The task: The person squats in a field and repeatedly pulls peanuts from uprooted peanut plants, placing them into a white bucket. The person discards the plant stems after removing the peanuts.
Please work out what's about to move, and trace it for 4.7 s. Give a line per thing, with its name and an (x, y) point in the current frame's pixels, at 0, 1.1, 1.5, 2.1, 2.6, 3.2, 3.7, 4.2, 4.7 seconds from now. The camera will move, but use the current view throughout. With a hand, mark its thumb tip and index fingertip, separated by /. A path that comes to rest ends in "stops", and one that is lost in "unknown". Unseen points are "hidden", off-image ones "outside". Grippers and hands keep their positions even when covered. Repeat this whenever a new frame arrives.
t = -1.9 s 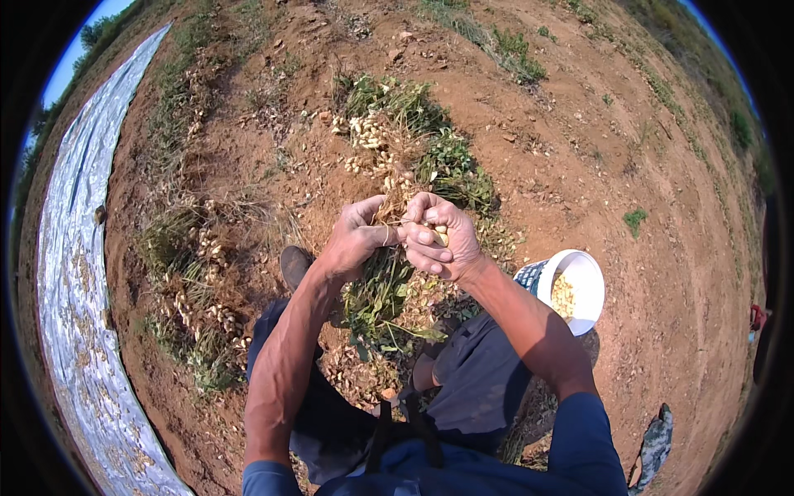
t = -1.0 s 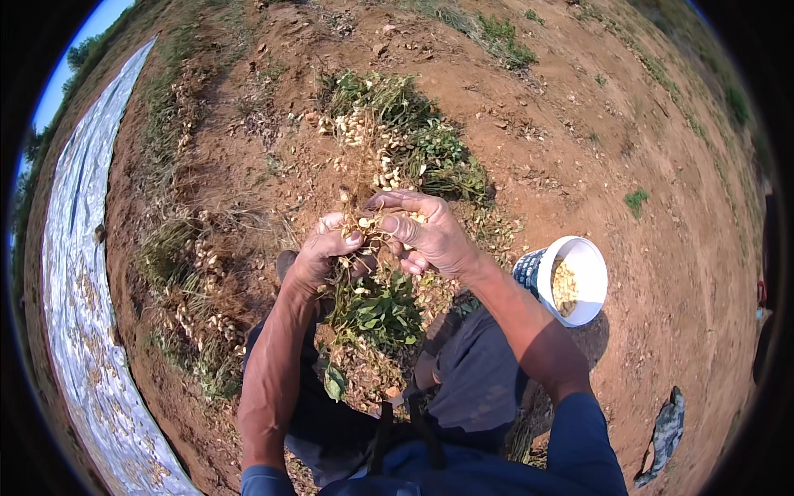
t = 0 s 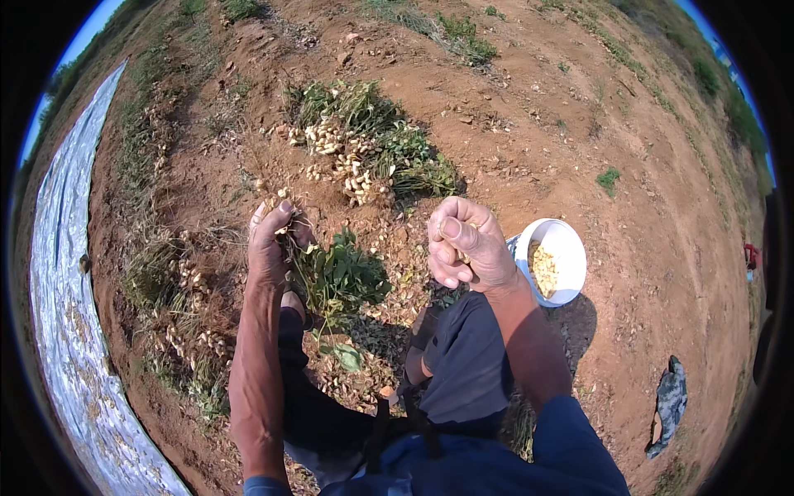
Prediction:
uprooted peanut plant: (320, 268) (421, 244) (544, 449) hidden hidden hidden hidden hidden hidden
uprooted peanut plant: hidden hidden hidden (404, 181) (404, 186) (422, 170) (343, 266) (309, 249) (362, 256)
left hand: (282, 202)/(297, 214) (373, 238)/(351, 213) (353, 303)/(354, 295) (353, 310)/(360, 291) (354, 306)/(355, 282) (354, 297)/(358, 279) (365, 269)/(345, 211) (330, 225)/(320, 222) (327, 218)/(318, 209)
right hand: (452, 221)/(442, 232) (414, 251)/(422, 225) (555, 446)/(564, 434) (423, 241)/(429, 241) (394, 195)/(407, 171) (464, 176)/(463, 158) (402, 257)/(363, 244) (326, 232)/(341, 232) (344, 219)/(357, 230)

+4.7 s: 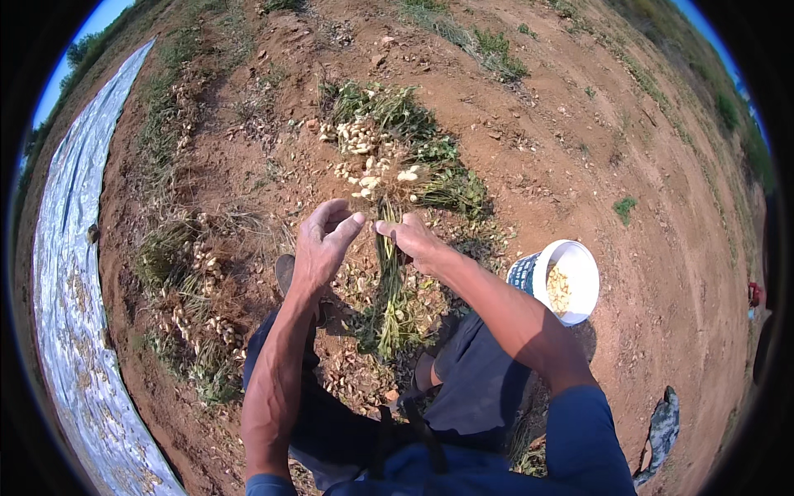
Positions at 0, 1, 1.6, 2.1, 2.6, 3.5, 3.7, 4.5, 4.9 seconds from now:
uprooted peanut plant: (390, 258) (355, 270) (357, 280) (379, 275) (378, 279) (351, 305) (357, 300) (356, 293) (366, 282)
left hand: (362, 217)/(350, 207) (336, 216)/(341, 200) (335, 212)/(342, 199) (359, 209)/(355, 197) (358, 212)/(357, 205) (350, 225)/(348, 217) (350, 217)/(349, 215) (355, 213)/(355, 209) (356, 201)/(357, 201)
right hand: (375, 220)/(384, 233) (345, 284)/(366, 260) (382, 179)/(373, 183) (370, 182)/(371, 192) (366, 173)/(375, 190) (373, 197)/(377, 213) (374, 189)/(373, 206) (373, 191)/(358, 198) (373, 184)/(366, 192)

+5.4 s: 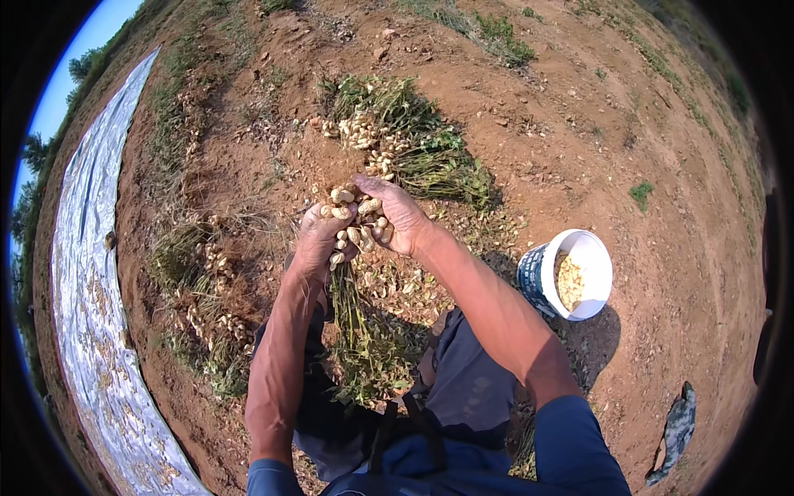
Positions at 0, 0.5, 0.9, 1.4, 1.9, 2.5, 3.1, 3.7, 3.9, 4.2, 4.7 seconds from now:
uprooted peanut plant: (346, 288) (374, 281) (341, 287) (334, 301) (333, 300) (342, 306) (344, 307) stops
handful of peanuts: (376, 221) (388, 194) (531, 179) (575, 255) hidden hidden hidden hidden hidden hidden hidden
handful of peanuts: hidden hidden hidden hidden hidden (369, 202) (380, 201) (391, 200) (391, 203) (389, 201) (395, 206)
left hand: (349, 203)/(351, 211) (365, 215)/(368, 202) (326, 202)/(330, 208) (320, 209)/(320, 213) (322, 209)/(340, 214) (331, 234)/(347, 221) (332, 230)/(355, 221) (360, 228)/(358, 222) (357, 234)/(366, 226) (347, 236)/(363, 219) (332, 213)/(354, 219)
right hand: (358, 174)/(349, 183) (382, 164)/(385, 173) (534, 151)/(529, 157) (566, 249)/(576, 244) (339, 223)/(351, 208) (375, 200)/(358, 201) (369, 195)/(367, 197) (360, 204)/(363, 200) (362, 214)/(361, 205) (377, 198)/(370, 194) (393, 171)/(379, 193)

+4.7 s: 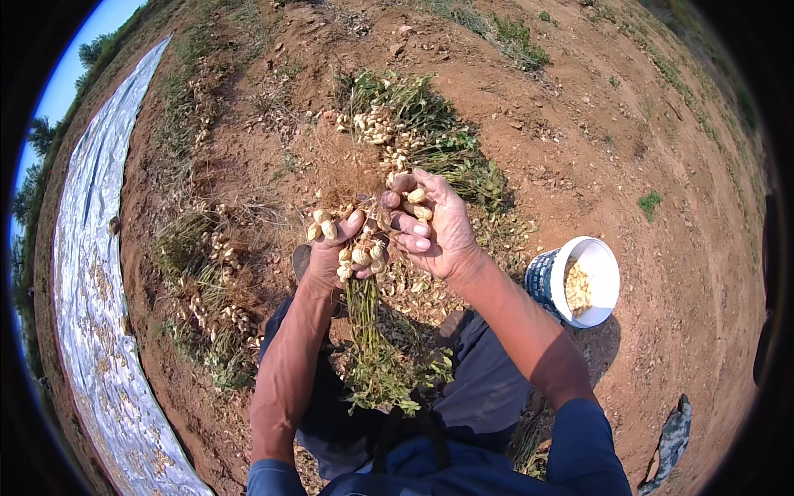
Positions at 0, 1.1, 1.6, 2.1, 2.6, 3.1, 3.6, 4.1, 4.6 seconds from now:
uprooted peanut plant: (363, 300) (368, 286) (373, 289) (376, 284) (366, 291) (371, 286) (372, 281) (373, 282) (385, 277)
handful of peanuts: (418, 205) (561, 236) hidden hidden hidden hidden hidden hidden hidden
handful of peanuts: hidden hidden hidden hidden (408, 223) (431, 222) (420, 226) (409, 229) (397, 233)
left hand: (353, 208)/(374, 216) (345, 189)/(349, 203) (352, 194)/(363, 200) (371, 195)/(378, 209) (364, 195)/(368, 205) (351, 188)/(357, 193) (356, 192)/(366, 214) (370, 198)/(379, 204) (362, 195)/(372, 205)
right hand: (418, 170)/(402, 190) (565, 219)/(558, 221) (519, 238)/(523, 232) (369, 208)/(382, 212) (403, 194)/(397, 200) (420, 197)/(407, 200) (370, 209)/(375, 208) (398, 206)/(390, 212) (372, 238)/(370, 215)

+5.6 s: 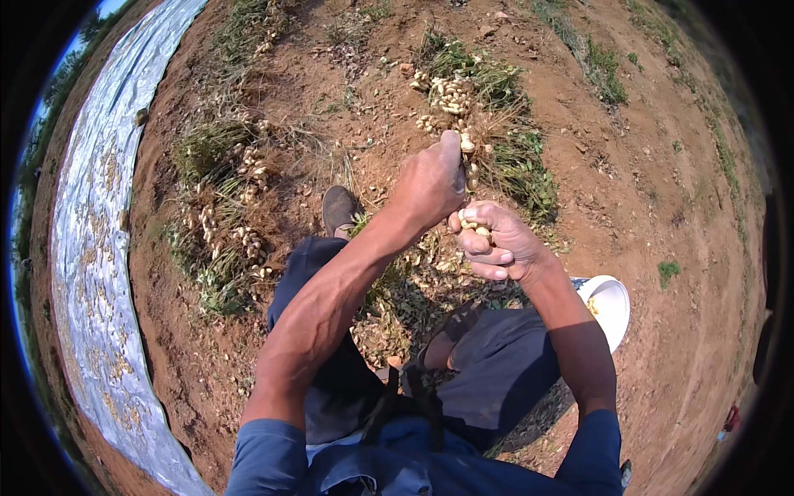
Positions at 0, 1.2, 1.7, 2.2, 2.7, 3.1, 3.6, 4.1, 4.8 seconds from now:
uprooted peanut plant: (416, 217) (410, 215) (420, 202) (419, 231) (416, 232) (403, 196) (367, 187) (357, 196) (361, 198)
handful of peanuts: (475, 226) (481, 210) (486, 195) (508, 198) (505, 184) (498, 236) hidden hidden hidden
left hand: (450, 165)/(447, 152) (439, 153)/(437, 144) (460, 174)/(449, 162) (465, 154)/(457, 156) (462, 180)/(461, 169) (444, 163)/(444, 158) (455, 182)/(456, 179) (447, 197)/(444, 194) (452, 203)/(449, 198)
right hand: (470, 211)/(457, 226) (485, 192)/(471, 185) (475, 181)/(471, 195) (511, 168)/(500, 179) (484, 175)/(490, 161) (478, 214)/(472, 230) (617, 301)/(621, 304) (565, 255)/(570, 239) (474, 210)/(472, 203)

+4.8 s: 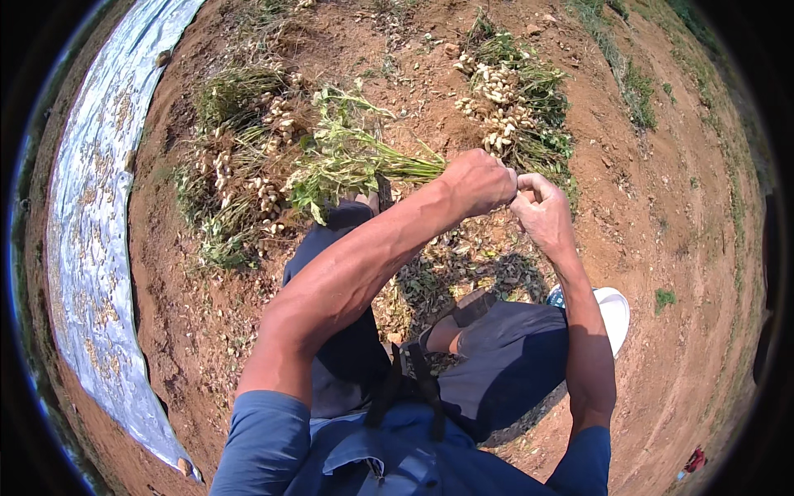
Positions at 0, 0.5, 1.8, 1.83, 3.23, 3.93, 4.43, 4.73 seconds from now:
uprooted peanut plant: (403, 165) (428, 188) (527, 200) (530, 199) hidden hidden hidden hidden
uprooted peanut plant: hidden hidden hidden hidden (531, 153) (577, 129) (484, 208) (443, 201)
left hand: (495, 188)/(492, 183) (506, 221)/(501, 219) (542, 161)/(537, 167) (543, 164)/(536, 172) (474, 252)/(484, 231) (485, 240)/(490, 220) (492, 126)/(490, 142) (430, 106)/(452, 114)
right hand: (518, 199)/(516, 192) (529, 236)/(538, 235) (516, 213)/(526, 189) (515, 213)/(525, 194) (522, 157)/(523, 146) (586, 129)/(592, 117) (491, 168)/(502, 157) (485, 179)/(497, 172)

